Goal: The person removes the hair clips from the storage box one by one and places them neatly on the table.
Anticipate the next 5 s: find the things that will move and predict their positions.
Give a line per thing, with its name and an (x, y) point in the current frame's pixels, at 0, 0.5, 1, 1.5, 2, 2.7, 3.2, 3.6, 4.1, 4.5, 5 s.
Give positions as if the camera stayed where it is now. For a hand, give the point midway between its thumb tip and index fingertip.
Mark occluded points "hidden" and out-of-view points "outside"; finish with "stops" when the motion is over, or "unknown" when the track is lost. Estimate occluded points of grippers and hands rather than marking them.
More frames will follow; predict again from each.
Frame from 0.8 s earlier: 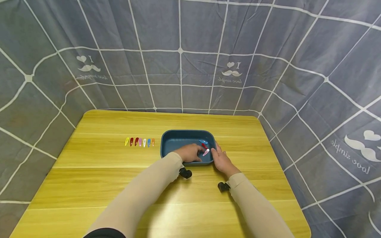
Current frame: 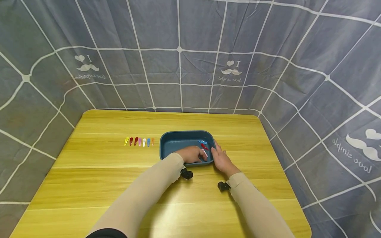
light pink hair clip: (205, 153) (205, 153) (205, 153) (207, 156) (207, 157) (198, 145) (191, 142) (190, 141) (182, 134) (164, 129) (138, 128)
left hand: (202, 163) (204, 159) (206, 156) (205, 157) (204, 157) (200, 149) (194, 145) (192, 142) (182, 134) (164, 129) (137, 128)

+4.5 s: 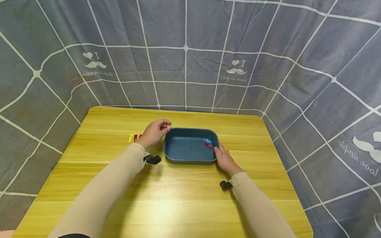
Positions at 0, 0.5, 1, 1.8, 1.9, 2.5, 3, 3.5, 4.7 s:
light pink hair clip: (168, 127) (143, 125) (127, 131) (127, 135) stops
left hand: (169, 126) (142, 126) (127, 132) (125, 135) stops

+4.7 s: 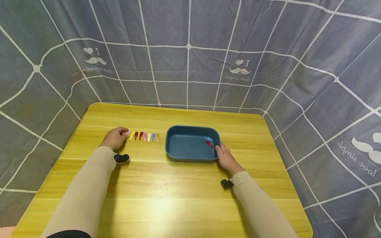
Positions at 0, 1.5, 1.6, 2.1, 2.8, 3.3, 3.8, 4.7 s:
left hand: (126, 133) (200, 134) (203, 137) (207, 144) (209, 149) (206, 150) (206, 149) (209, 146)

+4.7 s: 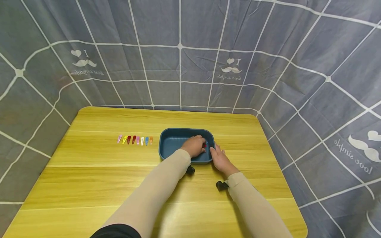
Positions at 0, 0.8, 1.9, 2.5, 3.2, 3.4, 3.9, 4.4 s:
blue hair clip: (205, 141) (203, 142) (200, 134) (171, 125) (117, 127) (113, 131) (114, 136) (114, 138)
left hand: (204, 148) (201, 146) (197, 135) (170, 125) (115, 126) (111, 130) (111, 136) (112, 138)

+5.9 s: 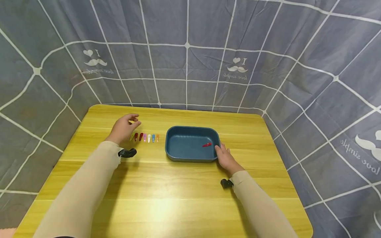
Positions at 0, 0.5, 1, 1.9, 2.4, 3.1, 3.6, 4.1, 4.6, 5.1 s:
left hand: (138, 119) (179, 127) (196, 135) (207, 144) (207, 148) (207, 150) (207, 150) (207, 147) (207, 146) (205, 144)

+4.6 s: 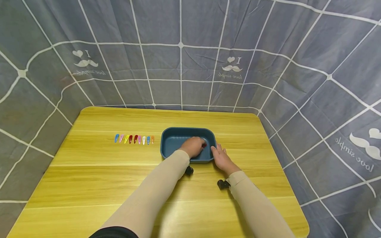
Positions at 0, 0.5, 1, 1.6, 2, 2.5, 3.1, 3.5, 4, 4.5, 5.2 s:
red hair clip: (204, 145) (202, 143) (199, 136) (186, 126) (169, 123) (150, 122) (122, 124) (109, 130) (110, 135) stops
left hand: (203, 147) (201, 144) (199, 138) (187, 128) (169, 124) (150, 123) (120, 123) (107, 130) (108, 135) stops

